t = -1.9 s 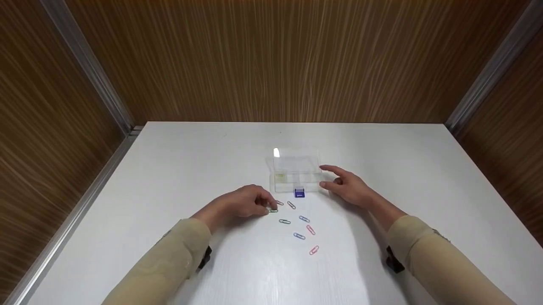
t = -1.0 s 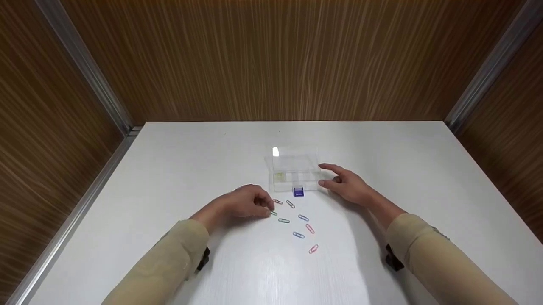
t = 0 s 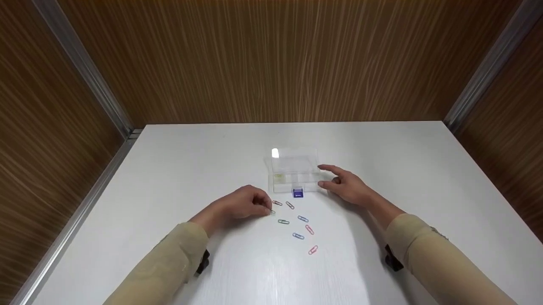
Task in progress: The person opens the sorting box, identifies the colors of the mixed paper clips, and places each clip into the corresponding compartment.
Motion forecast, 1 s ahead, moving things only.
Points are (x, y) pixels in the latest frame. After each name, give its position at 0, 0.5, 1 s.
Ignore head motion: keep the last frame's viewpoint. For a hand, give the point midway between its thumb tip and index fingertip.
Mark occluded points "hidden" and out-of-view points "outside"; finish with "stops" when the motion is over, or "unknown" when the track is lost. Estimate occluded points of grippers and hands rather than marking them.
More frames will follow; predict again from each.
green paper clip: (271, 212) (272, 200) (282, 177)
left hand: (274, 210) (274, 197) (285, 175)

